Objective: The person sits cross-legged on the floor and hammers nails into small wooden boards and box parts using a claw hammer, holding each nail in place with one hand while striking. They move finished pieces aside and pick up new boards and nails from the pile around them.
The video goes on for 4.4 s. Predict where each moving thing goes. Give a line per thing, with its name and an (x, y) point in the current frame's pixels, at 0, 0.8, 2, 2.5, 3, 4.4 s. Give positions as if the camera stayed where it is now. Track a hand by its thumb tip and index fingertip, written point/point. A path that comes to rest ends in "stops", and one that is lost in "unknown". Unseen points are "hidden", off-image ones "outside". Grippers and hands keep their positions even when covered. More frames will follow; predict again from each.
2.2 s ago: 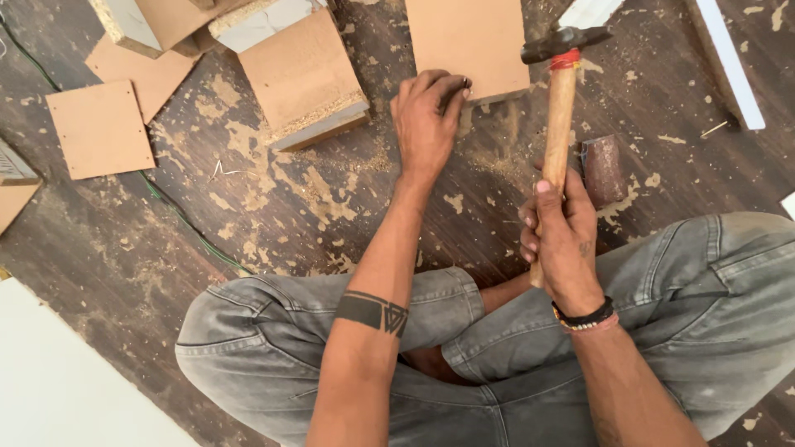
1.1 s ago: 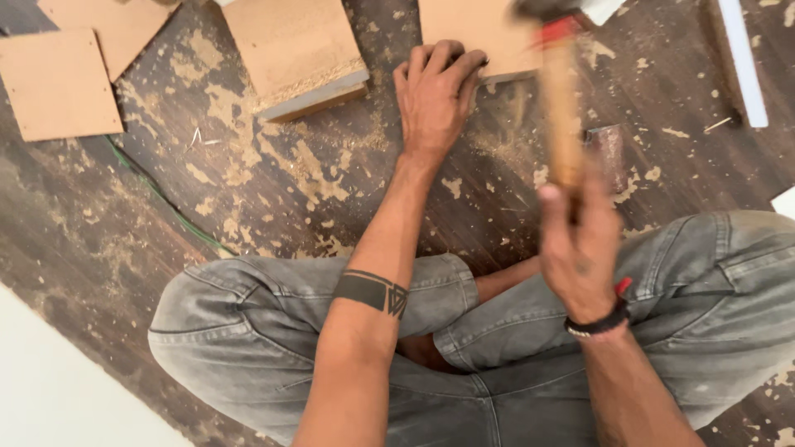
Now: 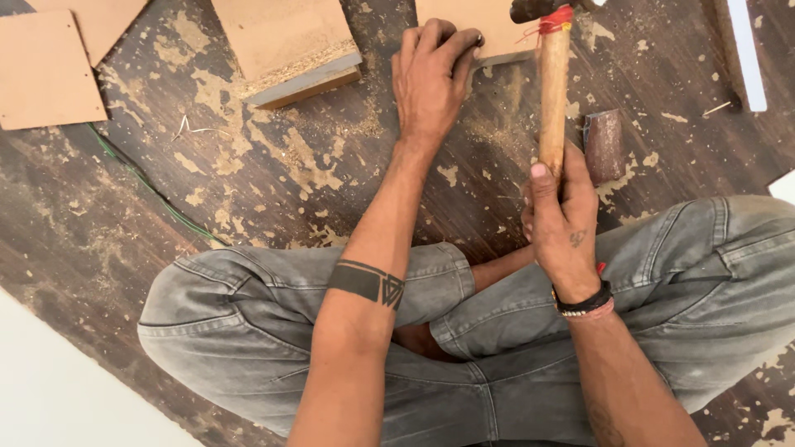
hammer with wooden handle: (553, 93) (668, 125) (555, 102) (567, 102) (548, 102) (519, 115)
tan board with dark brown side panel: (478, 25) (497, 38) (505, 44) (503, 44) (480, 50) (467, 62)
left hand: (477, 51)/(475, 34) (476, 54)/(478, 32) (479, 51)/(481, 37) (468, 45)/(466, 30) (430, 40)/(423, 34) (438, 62)/(439, 55)
right hand: (537, 163)/(539, 138) (568, 193)/(603, 144) (542, 169)/(542, 148) (548, 160)/(536, 143) (533, 162)/(523, 146) (508, 172)/(530, 140)

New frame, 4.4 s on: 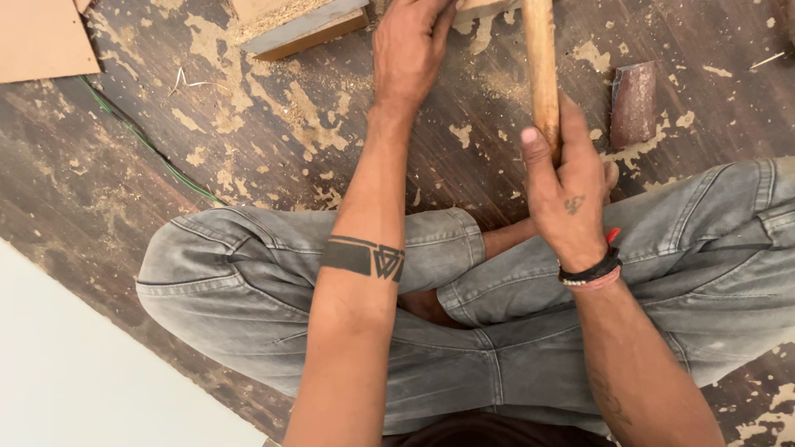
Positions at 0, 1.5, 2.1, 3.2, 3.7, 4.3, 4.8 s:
hammer with wooden handle: (542, 62) (574, 61) (538, 69) (542, 60) (563, 68) (552, 71) (626, 77)
left hand: (453, 5)/outside (454, 6)/outside (456, 10)/(451, 4) (465, 2)/(455, 3) (459, 3)/outside (465, 5)/(452, 12) (467, 12)/(455, 20)
right hand: (527, 127)/(553, 92) (547, 119)/(545, 93) (522, 131)/(544, 99) (537, 133)/(551, 108) (541, 124)/(540, 106) (547, 132)/(575, 86) (580, 138)/(600, 100)

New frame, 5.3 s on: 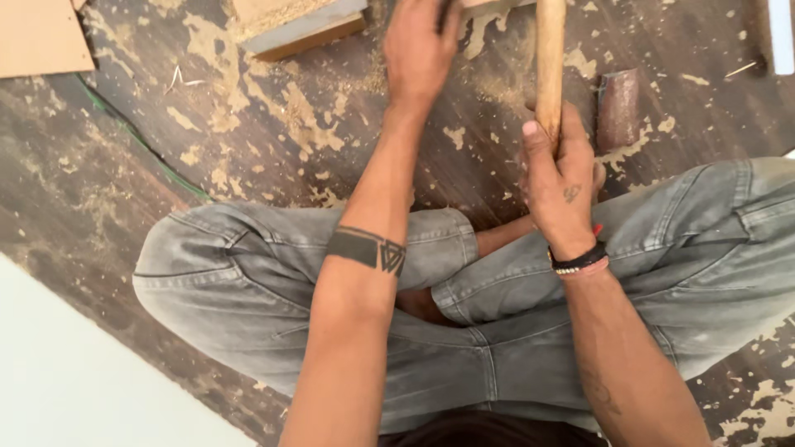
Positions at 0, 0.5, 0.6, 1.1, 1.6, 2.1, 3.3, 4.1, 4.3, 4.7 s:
hammer with wooden handle: (550, 62) (541, 61) (539, 60) (533, 61) (530, 60) (540, 44) (658, 48) (690, 57) (681, 60) (677, 57)
tan board with dark brown side panel: (491, 5) outside stops
long dark nail: hidden outside outside outside outside outside (441, 42) (455, 49) (459, 51) hidden
left hand: (454, 4)/outside outside outside (459, 1)/outside (460, 3)/outside outside (435, 44)/(431, 34) (438, 13)/(456, 1) (452, 97)/(455, 61) (450, 50)/(468, 27)
right hand: (530, 126)/(530, 113) (525, 122)/(516, 117) (524, 122)/(514, 115) (521, 122)/(510, 113) (516, 125)/(511, 116) (526, 129)/(549, 95) (603, 134)/(598, 111) (629, 124)/(620, 109) (624, 128)/(615, 108) (621, 126)/(608, 106)

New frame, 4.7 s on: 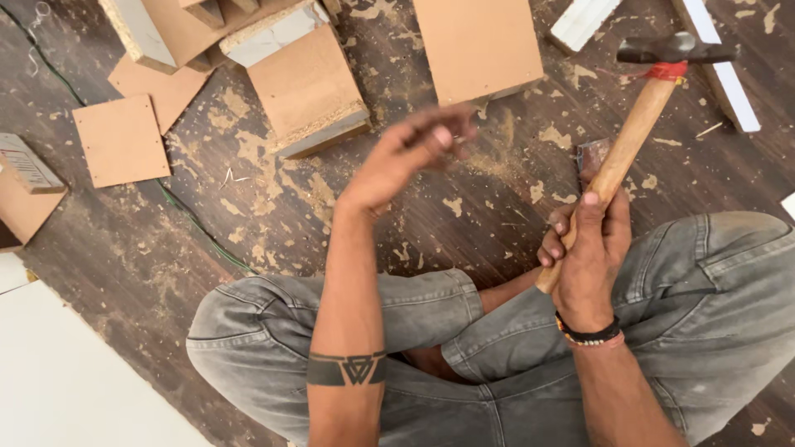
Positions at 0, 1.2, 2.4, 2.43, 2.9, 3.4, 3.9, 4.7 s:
hammer with wooden handle: (634, 133) (616, 137) (564, 107) (568, 100) (606, 101) (614, 109) (606, 111) (604, 114)
left hand: (441, 142)/(456, 121) (429, 113)/(436, 96) (432, 131)/(429, 123) (432, 131)/(429, 122) (420, 120)/(420, 116) (429, 133)/(431, 125) (442, 127)/(440, 130) (442, 146)/(429, 132)
right hand: (595, 192)/(586, 174) (582, 192)/(572, 178) (552, 176)/(539, 154) (557, 171)/(542, 148) (585, 154)/(569, 146) (592, 155)/(579, 148) (585, 158)/(572, 147) (583, 159)/(571, 147)

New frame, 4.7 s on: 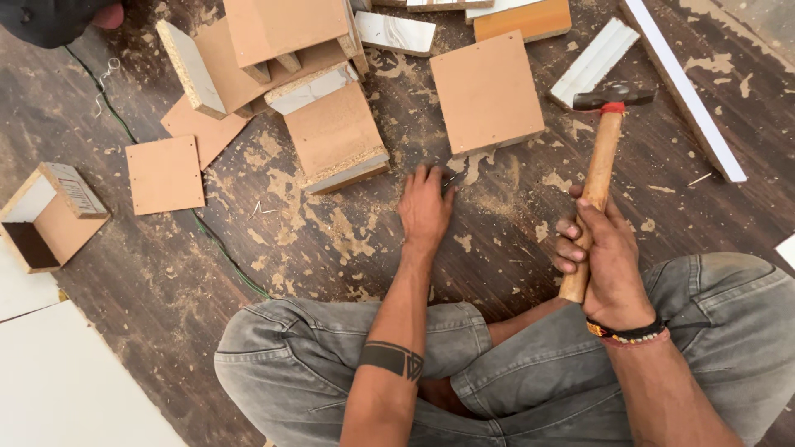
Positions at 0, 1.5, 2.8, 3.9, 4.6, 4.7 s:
hammer with wooden handle: (601, 165) (585, 173) (554, 158) (538, 167) (512, 169) (530, 160)
tan board with dark brown side panel: (487, 93) (480, 121) (476, 130) (461, 130) (463, 137) (462, 137)
white marble-patterned side panel: hidden (427, 96) (472, 72) (492, 93) (489, 181) (559, 149)
left hand: (454, 188)/(442, 176) (451, 129)/(449, 120) (487, 191)/(486, 166) (446, 162)/(409, 153) (447, 151)/(427, 141) (457, 157)/(422, 146)
right hand: (584, 204)/(573, 193) (572, 203)/(564, 193) (550, 214)/(551, 189) (540, 229)/(546, 195) (520, 219)/(521, 196) (532, 215)/(532, 194)

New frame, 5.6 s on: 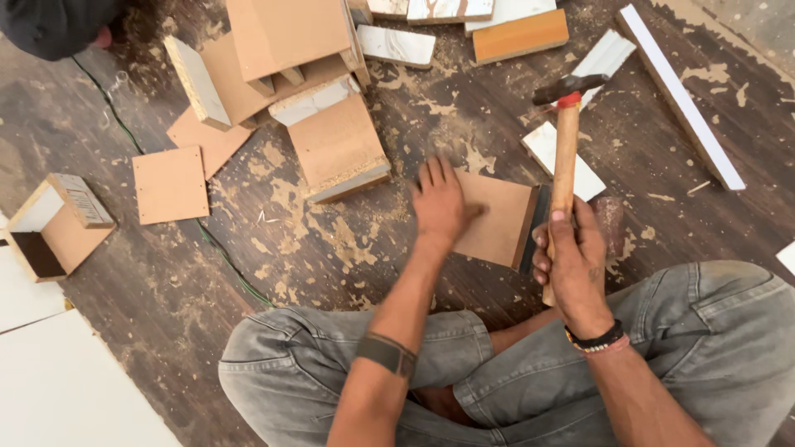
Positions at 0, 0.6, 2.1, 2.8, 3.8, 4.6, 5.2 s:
hammer with wooden handle: (565, 161) (560, 159) (589, 153) (600, 203) (549, 159) (567, 162) (552, 179)
tan board with dark brown side panel: (494, 220) (507, 245) (479, 158) (469, 162) (133, 156) (114, 94) (118, 179)
left hand: (485, 205)/(441, 153) (510, 210)/(503, 204) (449, 150)/(451, 158) (445, 147)/(438, 150) (129, 172)/(133, 175) (82, 160)/(95, 135) (268, 23)/outside
right hand: (556, 212)/(551, 196) (551, 211)/(549, 194) (565, 218)/(569, 192) (560, 242)/(573, 211) (543, 212)/(540, 204) (553, 211)/(549, 209) (544, 217)/(538, 216)

